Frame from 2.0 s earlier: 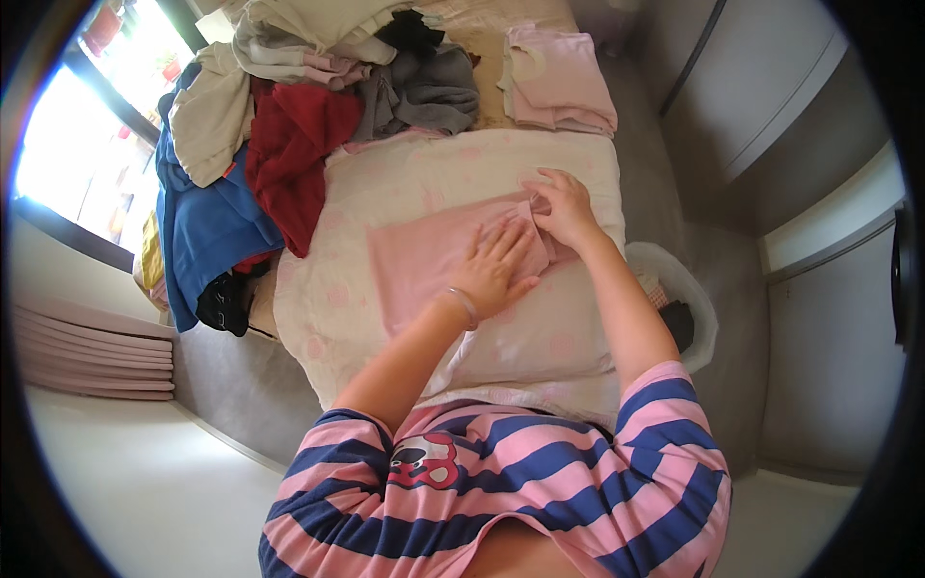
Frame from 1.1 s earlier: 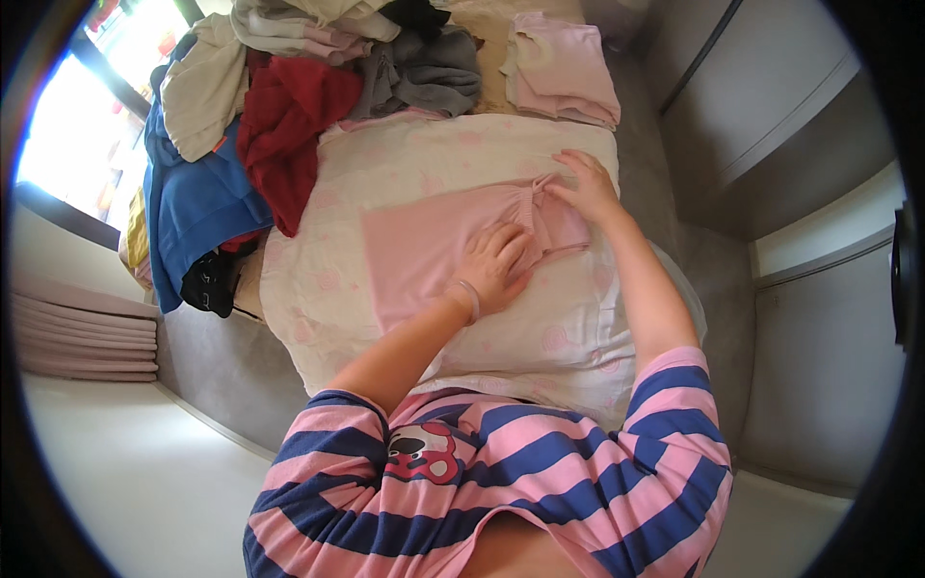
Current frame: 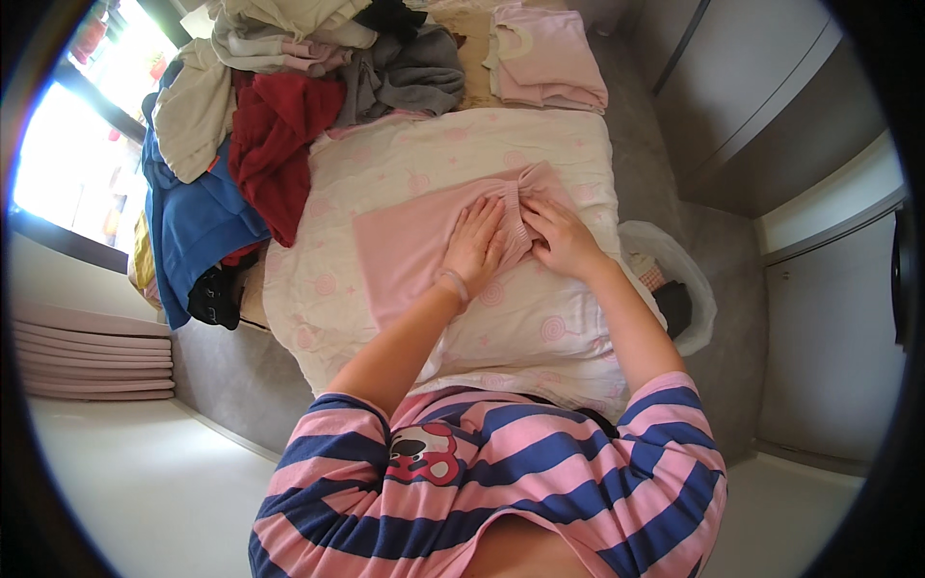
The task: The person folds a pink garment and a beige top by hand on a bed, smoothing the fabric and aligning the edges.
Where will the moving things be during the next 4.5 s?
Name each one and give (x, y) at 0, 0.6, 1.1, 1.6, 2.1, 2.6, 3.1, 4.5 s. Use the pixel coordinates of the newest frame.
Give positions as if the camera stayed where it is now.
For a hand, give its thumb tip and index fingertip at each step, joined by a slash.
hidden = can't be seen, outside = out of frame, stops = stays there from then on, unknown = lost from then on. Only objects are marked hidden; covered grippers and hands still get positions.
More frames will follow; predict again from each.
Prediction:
pink pants: (452, 234) (452, 233) (477, 226) (483, 224) (449, 238) (444, 242) (440, 237) (409, 256)
left hand: (498, 232)/(499, 204) (509, 239)/(495, 198) (527, 258)/(501, 203) (525, 255)/(503, 204) (532, 260)/(514, 216) (521, 273)/(506, 239) (518, 252)/(504, 207) (280, 262)/(299, 221)
right hand: (538, 236)/(521, 206) (536, 202)/(521, 184) (619, 167)/(615, 167) (636, 174)/(631, 167) (453, 270)/(449, 245) (499, 260)/(481, 222) (489, 202)/(473, 190) (466, 266)/(460, 220)

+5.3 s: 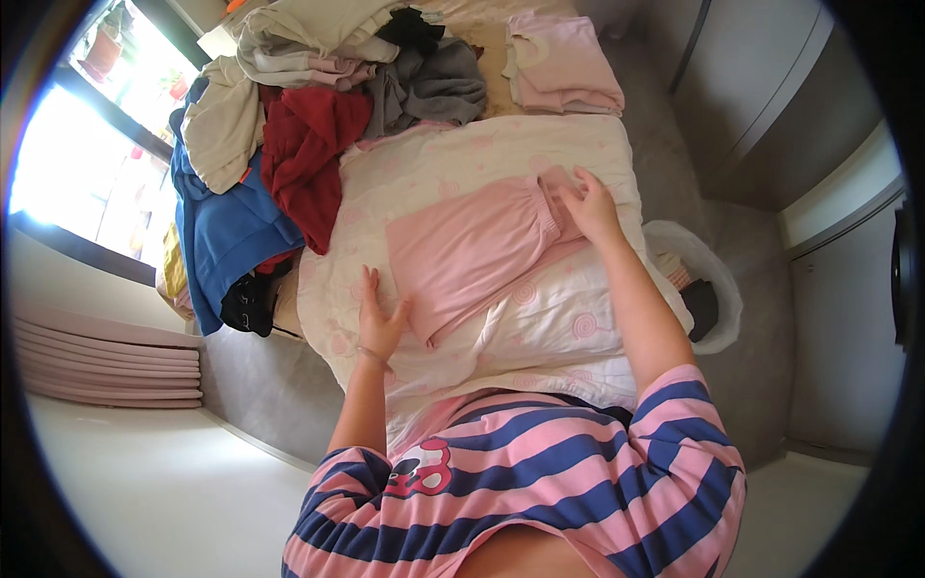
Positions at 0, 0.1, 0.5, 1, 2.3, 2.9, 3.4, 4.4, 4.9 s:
pink pants: (480, 249) (484, 248) (479, 251) (483, 240) (565, 55) (554, 39) stops
beige long-sleeved top: (325, 23) (325, 23) (325, 23) (325, 23) (325, 23) (325, 23) (325, 23) (329, 47) (436, 235)
left hand: (409, 297)/(372, 265) (396, 285)/(368, 266) (403, 264)/(408, 263) (393, 233)/(398, 230) (583, 93)/(589, 75) (414, 261)/(400, 229) (365, 272)/(347, 251) stops
right hand: (560, 188)/(573, 171) (569, 183)/(587, 170) (535, 197)/(547, 199) (547, 223)/(545, 217) (581, 103)/(571, 105) unknown

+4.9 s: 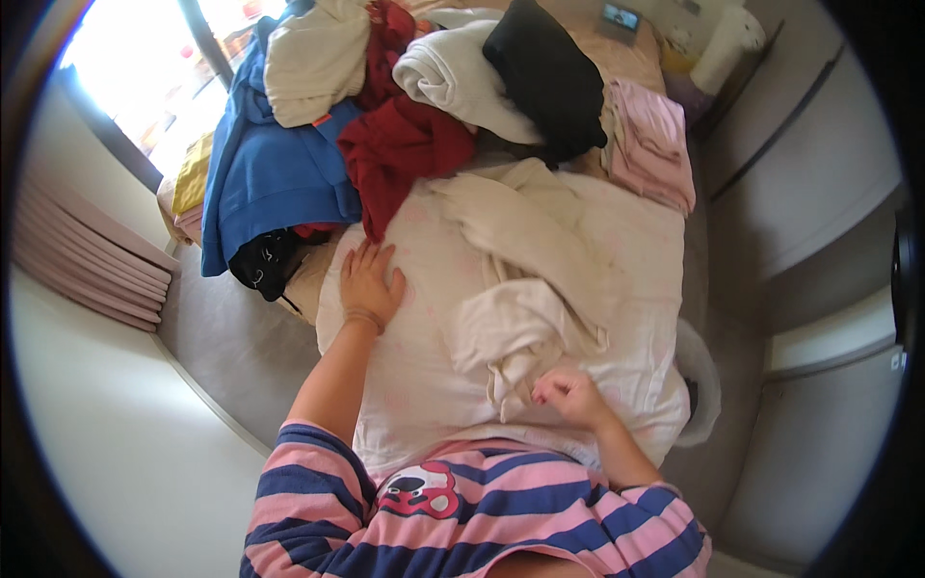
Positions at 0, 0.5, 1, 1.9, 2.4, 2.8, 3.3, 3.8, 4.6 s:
black and white clothes bundle: (513, 84) (513, 84) (538, 122) (544, 211) (552, 216) (562, 230) (443, 35) (280, 50) (315, 33)
left hand: (394, 273)/(388, 248) (400, 266)/(397, 250) (538, 161)/(514, 77) (483, 206)/(472, 177) (529, 220)/(520, 145) (535, 250)/(522, 208) outside (258, 70)/(260, 88) (366, 54)/(357, 68)
right hand: (538, 387)/(541, 396) (606, 294)/(615, 270) (602, 297)/(611, 271) (600, 294)/(610, 269) (601, 296)/(611, 270) (598, 294)/(610, 269) (598, 298)/(608, 271) (603, 303)/(612, 276) (606, 302)/(614, 274)

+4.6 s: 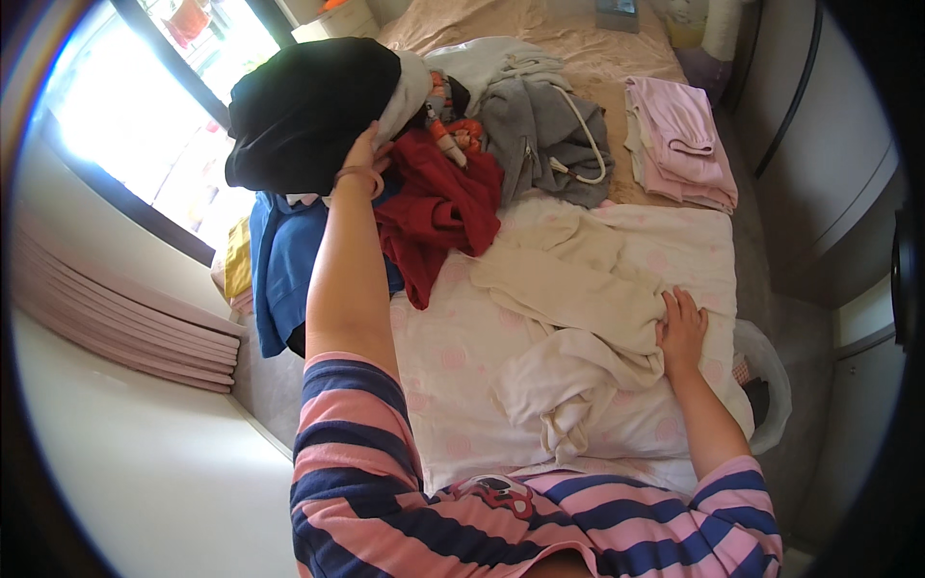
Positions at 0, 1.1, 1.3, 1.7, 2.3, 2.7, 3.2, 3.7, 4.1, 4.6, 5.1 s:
beige long-sleeved top: (575, 311) (575, 311) (575, 311) (575, 311) (581, 303) (572, 323) (572, 387) (584, 383) (555, 383) (523, 419) (523, 478)
black and white clothes bundle: (321, 113) (343, 95) (344, 94) (344, 90) (336, 106) stops
left hand: (378, 120)/(375, 132) (401, 114)/(345, 77) unknown
right hand: (664, 324)/(668, 295) (671, 333)/(674, 300) (673, 335)/(674, 301) (663, 327)/(668, 298) (659, 308)/(668, 292) (685, 337)/(689, 334) (626, 478)/(629, 468) (650, 436)/(664, 418) (590, 478)/(586, 468) (600, 402)/(590, 380) (480, 469)/(445, 466)

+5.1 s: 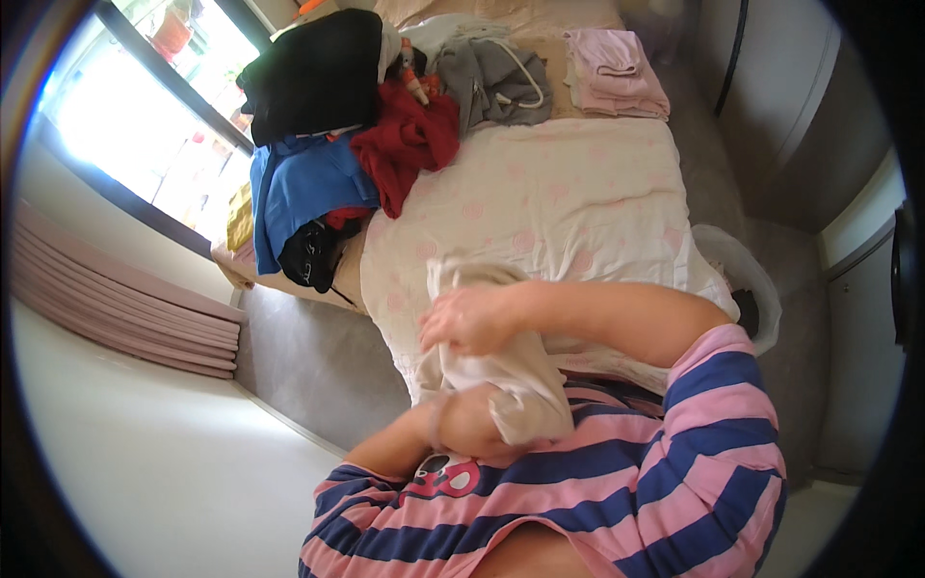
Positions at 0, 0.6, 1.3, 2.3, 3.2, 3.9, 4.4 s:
beige long-sleeved top: (499, 354) (513, 349) (489, 366) (473, 90) (540, 108) (460, 18) (559, 354)
left hand: (542, 440)/(552, 429) (467, 426)/(470, 418) (419, 417)/(441, 415) (240, 53)/(244, 52) (267, 78)/(249, 64) (238, 87)/(234, 67) (418, 366)/(414, 351)
right hand: (454, 347)/(422, 351) (543, 359)/(560, 353) (544, 354)/(526, 321) outside outside unknown

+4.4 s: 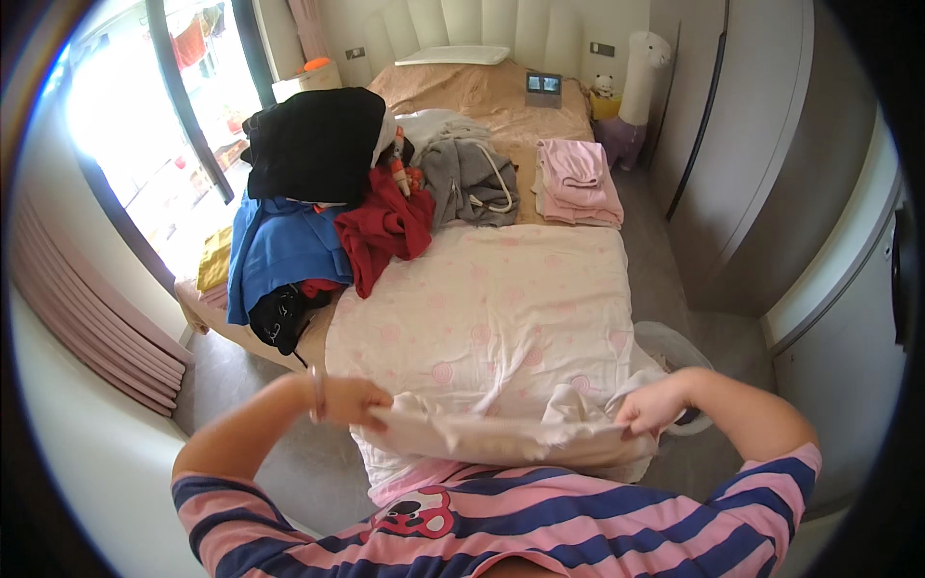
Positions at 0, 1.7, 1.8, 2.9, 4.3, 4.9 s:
beige long-sleeved top: (513, 431) (507, 274) (510, 275) (515, 268) (515, 280) (513, 288)
left hand: (380, 434)/(375, 420) (449, 367)/(460, 356) (447, 368)/(458, 357) (450, 355)/(451, 351) (444, 377)/(450, 368) (418, 378)/(421, 375)
right hand: (632, 430)/(623, 440) (556, 368)/(551, 358) (557, 369)/(553, 359) (556, 359)/(552, 349) (566, 378)/(562, 369) (593, 374)/(592, 369)

